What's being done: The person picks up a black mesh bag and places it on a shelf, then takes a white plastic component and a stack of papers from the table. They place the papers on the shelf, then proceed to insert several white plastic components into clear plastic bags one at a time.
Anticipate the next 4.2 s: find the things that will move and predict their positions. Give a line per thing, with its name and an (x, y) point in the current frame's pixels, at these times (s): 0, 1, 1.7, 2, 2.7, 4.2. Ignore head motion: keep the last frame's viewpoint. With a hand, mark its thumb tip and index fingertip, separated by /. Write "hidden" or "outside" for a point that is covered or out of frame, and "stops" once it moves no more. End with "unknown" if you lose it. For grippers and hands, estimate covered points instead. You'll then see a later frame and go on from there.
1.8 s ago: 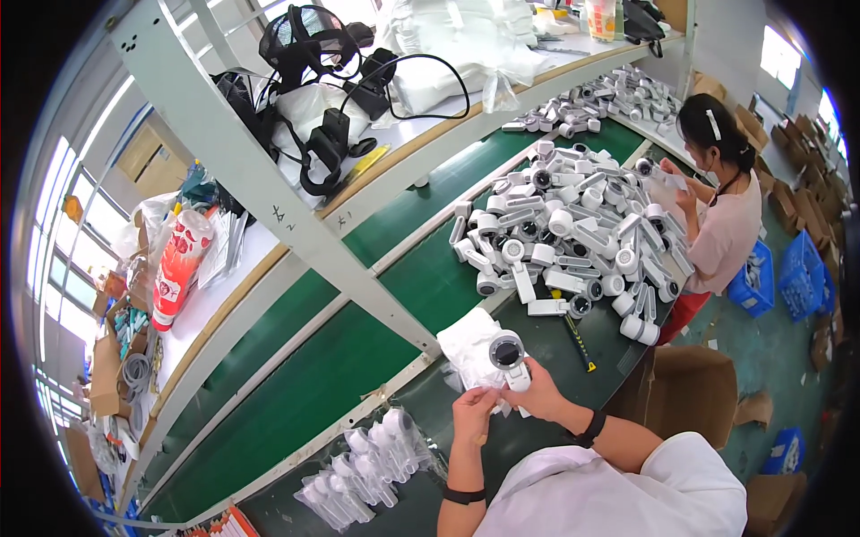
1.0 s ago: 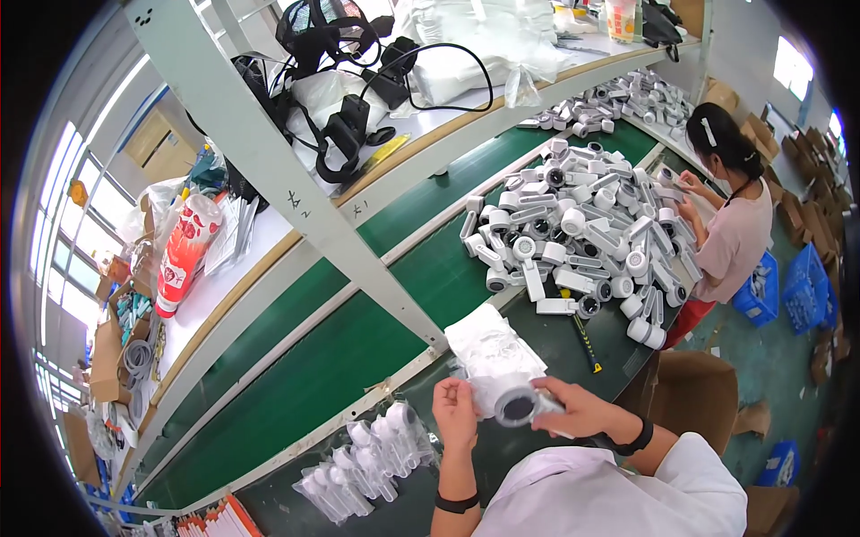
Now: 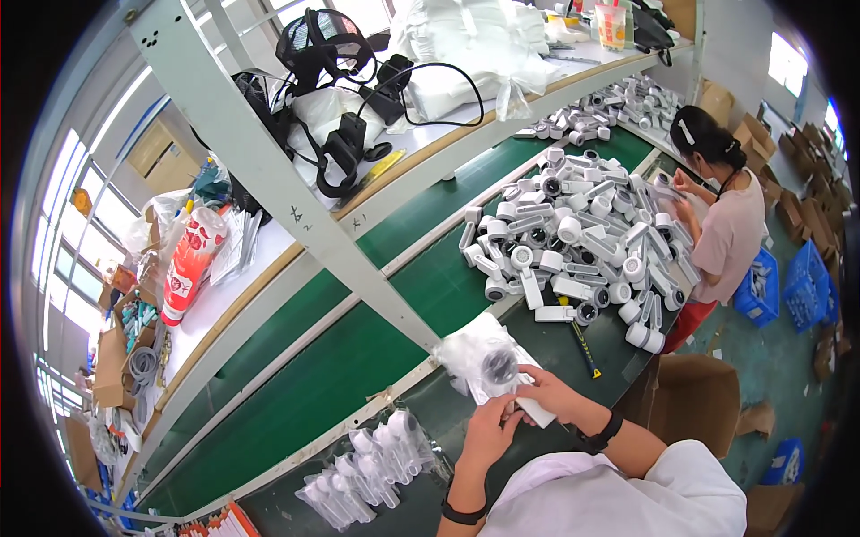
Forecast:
white handheld fan: (512, 383) (479, 399) (461, 418) (439, 416) (314, 530) (312, 511)
clear plastic bag: (477, 365) (457, 379) (450, 398) (440, 408) (309, 527) (310, 509)
left hand: (516, 411)/(511, 399) (479, 397)/(483, 390) (456, 409)/(472, 405) (446, 411)/(449, 403) (325, 526)/(322, 532) (372, 513)/(343, 525)
right hand: (518, 389)/(513, 370) (493, 396)/(486, 380) (498, 398)/(501, 398) (495, 433)/(497, 431) (522, 414)/(523, 412) (474, 466)/(471, 439)

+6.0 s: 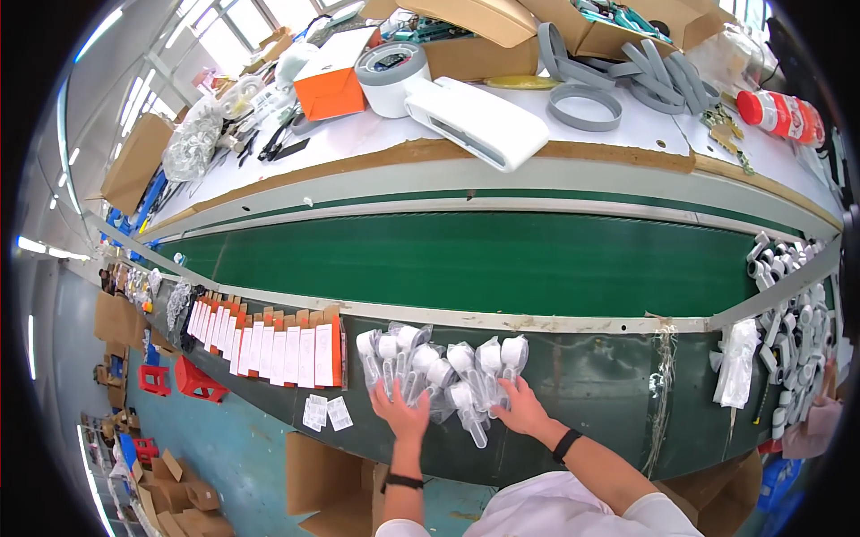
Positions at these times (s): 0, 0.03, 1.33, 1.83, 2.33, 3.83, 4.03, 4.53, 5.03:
bagged white fan: (468, 412) (467, 412) (537, 401) (538, 369) (526, 374) stops
white handheld fan: (770, 364) (770, 364) (770, 364) (770, 364) (770, 364) (759, 358) (753, 363) (771, 387) (754, 407)
left hand: (433, 399)/(406, 381) (441, 404)/(413, 390) (503, 424)/(506, 422) (522, 402)/(524, 395) (488, 410)/(491, 401) (714, 404)/(719, 396) (716, 402)/(718, 398) (721, 385)/(716, 382) (722, 390)/(716, 386)
right hand: (494, 407)/(504, 377) (495, 408)/(504, 378) (568, 412)/(580, 392) (587, 418)/(600, 403) (583, 426)/(594, 409) (753, 355)/(758, 352) (753, 353)/(754, 354) (757, 401)/(763, 390) (735, 417)/(734, 412)

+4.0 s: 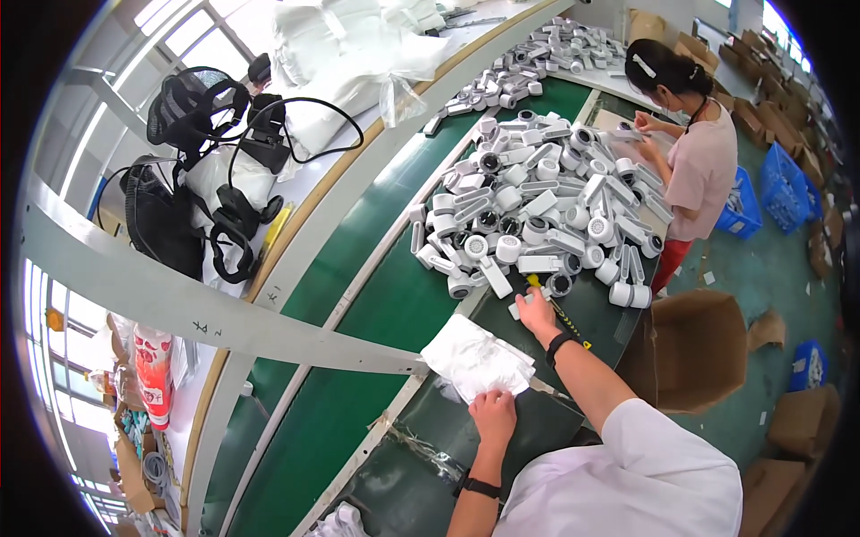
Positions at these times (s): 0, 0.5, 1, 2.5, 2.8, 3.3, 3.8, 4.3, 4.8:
white handheld fan: (528, 306) (551, 330) (537, 398) (529, 402) (511, 400) (499, 412) (506, 411) (499, 427) (502, 468)
clear plastic bag: hidden (479, 372) (489, 379) (494, 397) (486, 406) (490, 423) (495, 433) (487, 438) (465, 441)
left hand: (510, 399)/(509, 393) (492, 390)/(489, 389) (498, 392)/(493, 390) (488, 402)/(488, 399) (488, 411)/(488, 407) (481, 421)/(477, 419) (468, 433)/(464, 425) (458, 429)/(467, 426) (442, 434)/(444, 430)
right hand: (519, 298)/(530, 287) (553, 351)/(556, 324) (526, 408)/(529, 396) (517, 414)/(521, 394) (504, 414)/(509, 394) (501, 417)/(505, 402) (507, 416)/(509, 404) (510, 422)/(513, 398) (515, 446)/(507, 428)

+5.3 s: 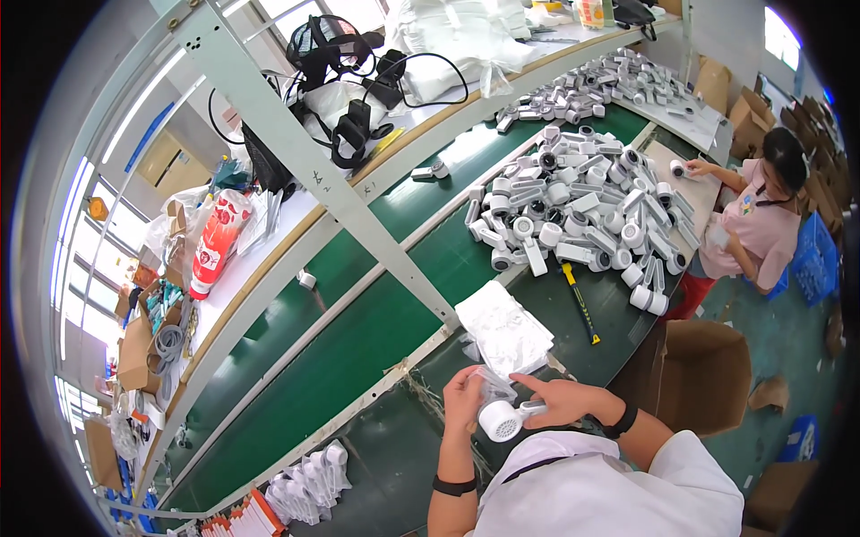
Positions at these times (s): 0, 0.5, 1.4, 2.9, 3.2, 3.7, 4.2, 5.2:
white handheld fan: (511, 418) (508, 394) (517, 381) (494, 381) (475, 393) (461, 391) (384, 442) hidden
clear plastic bag: (489, 384) (478, 376) (492, 352) (481, 369) (470, 385) (465, 387) (383, 440) hidden
left hand: (479, 373)/(482, 367) (483, 382)/(486, 375) (494, 384)/(493, 378) (487, 385)/(483, 381) (467, 384)/(481, 378) (466, 390)/(466, 381) (398, 451)/(386, 451) (432, 432)/(413, 426)
right hand: (528, 422)/(515, 384) (518, 405)/(506, 377) (512, 381)/(505, 379) (504, 375)/(496, 373) (505, 380)/(501, 374) (512, 392)/(510, 388) (548, 372)/(544, 376) (605, 322)/(614, 312)

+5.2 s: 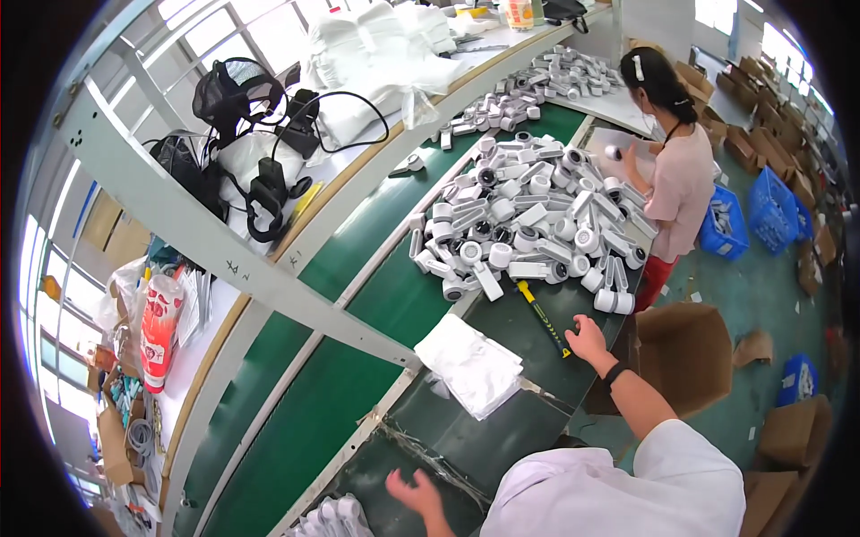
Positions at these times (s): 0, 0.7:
left hand: (417, 475)/(397, 473) (495, 410)/(490, 396)
right hand: (567, 331)/(575, 319) (610, 286)/(622, 281)

